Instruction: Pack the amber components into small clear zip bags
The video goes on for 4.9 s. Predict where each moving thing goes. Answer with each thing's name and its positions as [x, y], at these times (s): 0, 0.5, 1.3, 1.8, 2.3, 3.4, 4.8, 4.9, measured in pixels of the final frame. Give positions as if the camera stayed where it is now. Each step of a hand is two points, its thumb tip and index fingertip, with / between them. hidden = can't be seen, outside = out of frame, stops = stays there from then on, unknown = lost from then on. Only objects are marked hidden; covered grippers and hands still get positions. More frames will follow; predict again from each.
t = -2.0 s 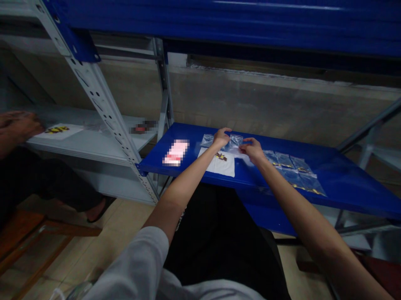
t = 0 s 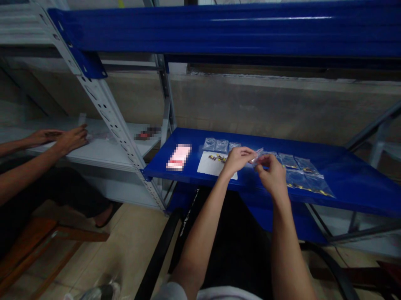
small clear zip bag: [256, 157] [251, 163] [245, 162] [250, 171] [254, 165] [245, 168] [232, 155] [231, 155]
left hand: [256, 156]/[255, 157] [256, 168]/[251, 171] [244, 168]/[245, 171] [249, 174]/[248, 176] [247, 167]/[253, 169] [242, 163]/[248, 158] [234, 164]/[230, 153] [234, 165]/[229, 154]
right hand: [258, 165]/[257, 161] [249, 164]/[254, 166] [246, 167]/[245, 165] [253, 173]/[251, 174] [255, 167]/[256, 170] [248, 162]/[246, 164] [235, 149]/[236, 148] [234, 148]/[236, 147]

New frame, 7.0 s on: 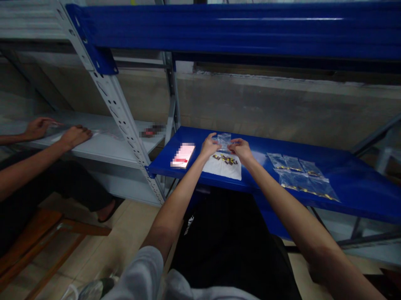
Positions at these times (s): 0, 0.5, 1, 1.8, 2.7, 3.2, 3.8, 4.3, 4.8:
small clear zip bag: [224, 142] [215, 141] stops
small clear zip bag: [286, 179] [286, 179] [286, 179] [288, 175] [274, 184] [265, 172] [258, 166] [258, 165] [259, 161]
left hand: [220, 146]/[216, 133] [210, 142]/[214, 139] [208, 142]/[211, 138] [258, 158]/[260, 153] [268, 177]/[271, 172] [262, 168]/[265, 166] [257, 164]/[260, 166] [258, 168]/[258, 170] [260, 167]/[259, 169]
right hand: [228, 147]/[230, 142] [218, 144]/[219, 137] [221, 143]/[220, 139] [282, 175]/[283, 172] [271, 174]/[271, 182] [262, 166]/[260, 172] [257, 162]/[257, 164] [257, 163]/[253, 166] [260, 164]/[257, 166]

